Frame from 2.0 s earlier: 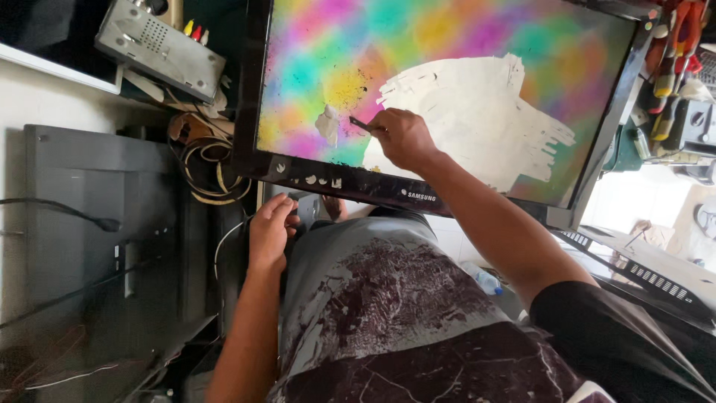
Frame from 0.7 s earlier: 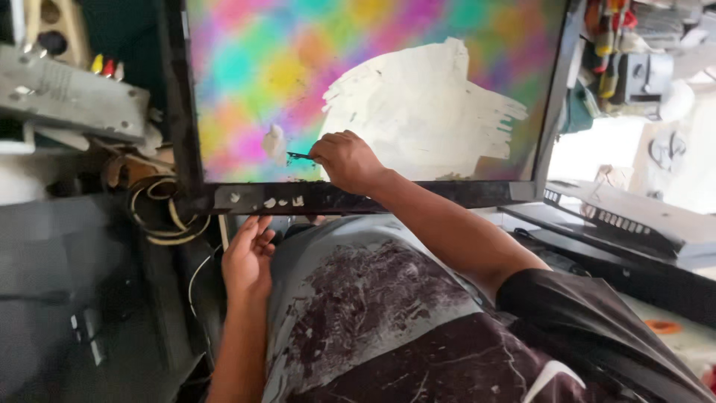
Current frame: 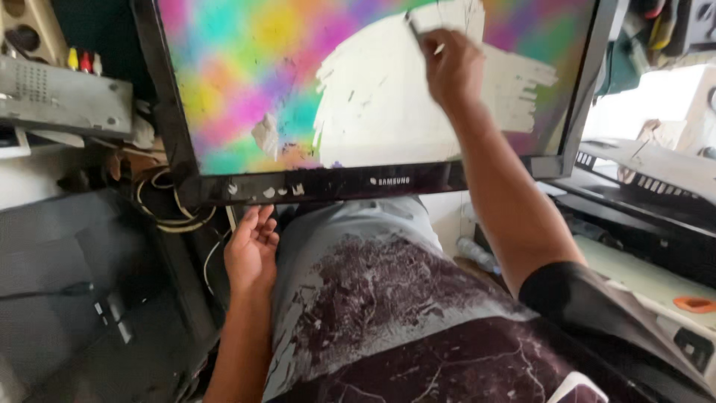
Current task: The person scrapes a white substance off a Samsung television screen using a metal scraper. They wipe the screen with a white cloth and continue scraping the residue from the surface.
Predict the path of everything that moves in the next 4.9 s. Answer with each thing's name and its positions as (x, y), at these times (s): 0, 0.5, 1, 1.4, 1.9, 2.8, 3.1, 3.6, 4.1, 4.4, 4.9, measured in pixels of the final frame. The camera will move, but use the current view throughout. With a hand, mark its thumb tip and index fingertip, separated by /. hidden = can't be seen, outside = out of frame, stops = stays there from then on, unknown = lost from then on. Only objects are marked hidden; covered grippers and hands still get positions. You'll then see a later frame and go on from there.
thin metal scraper blade: (416, 32) (374, 65) (356, 54) (355, 50) (344, 135) outside (392, 79) (345, 141) (325, 156) outside (417, 80)
left hand: (254, 217)/(257, 208) (253, 220)/(257, 210) (258, 218)/(259, 207) (261, 216)/(261, 205) (259, 215)/(258, 206) (329, 236)/(321, 224) (353, 276)/(348, 266) (338, 274)/(339, 268) (275, 242)/(272, 234) (279, 235)/(275, 227) (301, 239)/(297, 231)
right hand: (429, 43)/(424, 38) (382, 74)/(383, 77) (368, 65)/(365, 66) (367, 61)/(364, 65) (350, 136)/(369, 153) outside (421, 81)/(404, 82) (358, 138)/(357, 139) (338, 155)/(337, 159) outside (426, 80)/(424, 75)

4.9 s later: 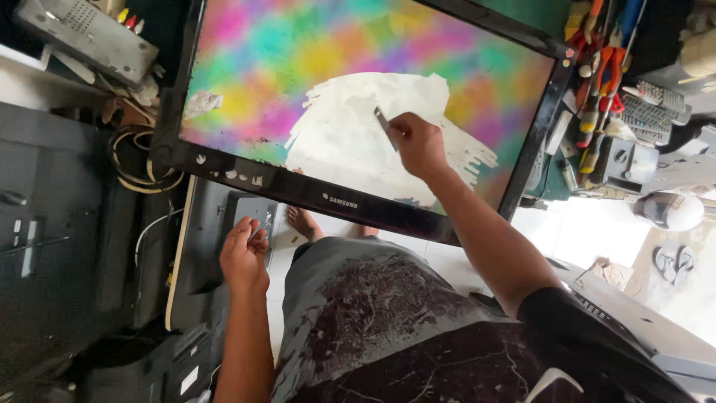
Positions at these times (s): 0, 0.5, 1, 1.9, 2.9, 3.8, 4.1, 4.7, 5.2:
thin metal scraper blade: (386, 128) (440, 147) (451, 163) (468, 147) (473, 175) (461, 158) (447, 160) (415, 199) (406, 205)
left hand: (247, 229)/(246, 222) (300, 246)/(297, 239) (327, 239)/(325, 230) (306, 236)/(293, 226) unknown
right hand: (392, 130)/(392, 126) (440, 162)/(443, 144) (448, 159)/(448, 168) (477, 147)/(469, 136) (476, 182)/(467, 173) (465, 165)/(457, 162) (446, 162)/(444, 161) (416, 194)/(415, 199) (418, 193)/(413, 200)

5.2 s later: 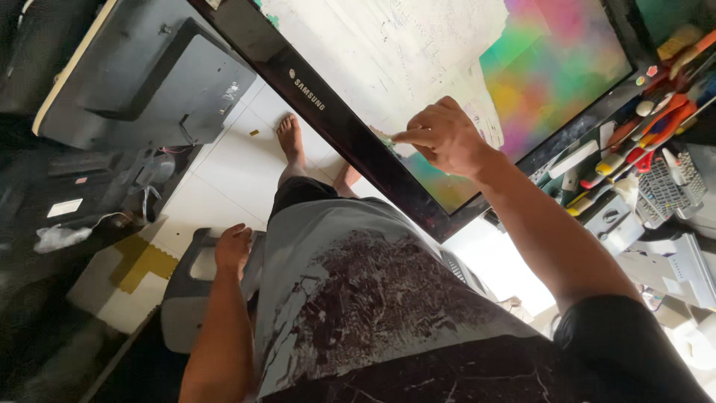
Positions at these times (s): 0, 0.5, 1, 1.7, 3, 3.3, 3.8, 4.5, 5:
thin metal scraper blade: (383, 137) (375, 119) (375, 119) (407, 112) (401, 118) (382, 116) (375, 121) (375, 112) (369, 113)
left hand: (248, 229)/(244, 227) (254, 233)/(249, 229) (260, 248)/(257, 241) (248, 229)/(246, 225) (338, 151)/(335, 149) stops
right hand: (403, 130)/(393, 135) (388, 117)/(375, 120) (385, 118)/(372, 120) (408, 118)/(402, 115) (414, 128)/(412, 122) (397, 124)/(397, 121) (390, 127)/(387, 122) (389, 120)/(385, 114) (383, 121)/(381, 115)

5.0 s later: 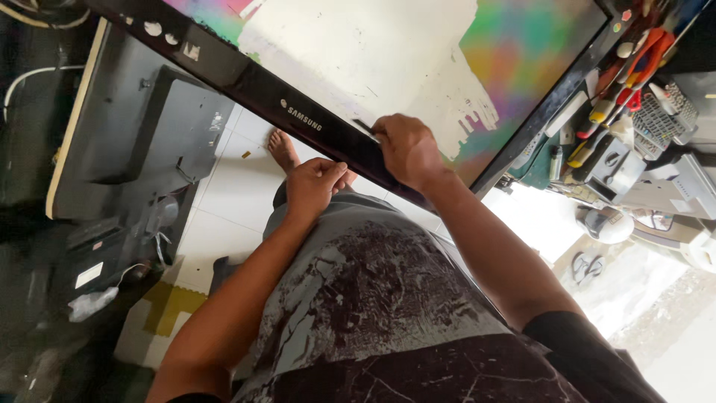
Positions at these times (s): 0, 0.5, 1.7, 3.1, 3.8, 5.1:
thin metal scraper blade: (365, 127) (360, 126) (356, 124) (372, 139) (375, 144) (406, 131)
right hand: (380, 131)/(377, 125) (377, 129)/(373, 125) (373, 128)/(372, 123) (388, 142)/(386, 136) (391, 146)/(388, 140) (412, 142)/(409, 137)

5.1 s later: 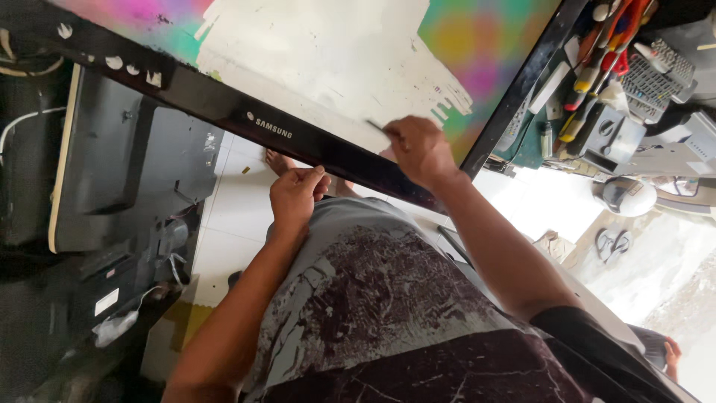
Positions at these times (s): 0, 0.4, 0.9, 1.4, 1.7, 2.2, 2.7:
thin metal scraper blade: (378, 129) (370, 141) (395, 107) (375, 146) (372, 152) (400, 109) (402, 108)
right hand: (385, 139)/(382, 134) (385, 143)/(383, 139) (399, 126)/(398, 120) (389, 149)/(386, 144) (390, 153)/(385, 149) (409, 120)/(407, 117) (412, 121)/(410, 116)

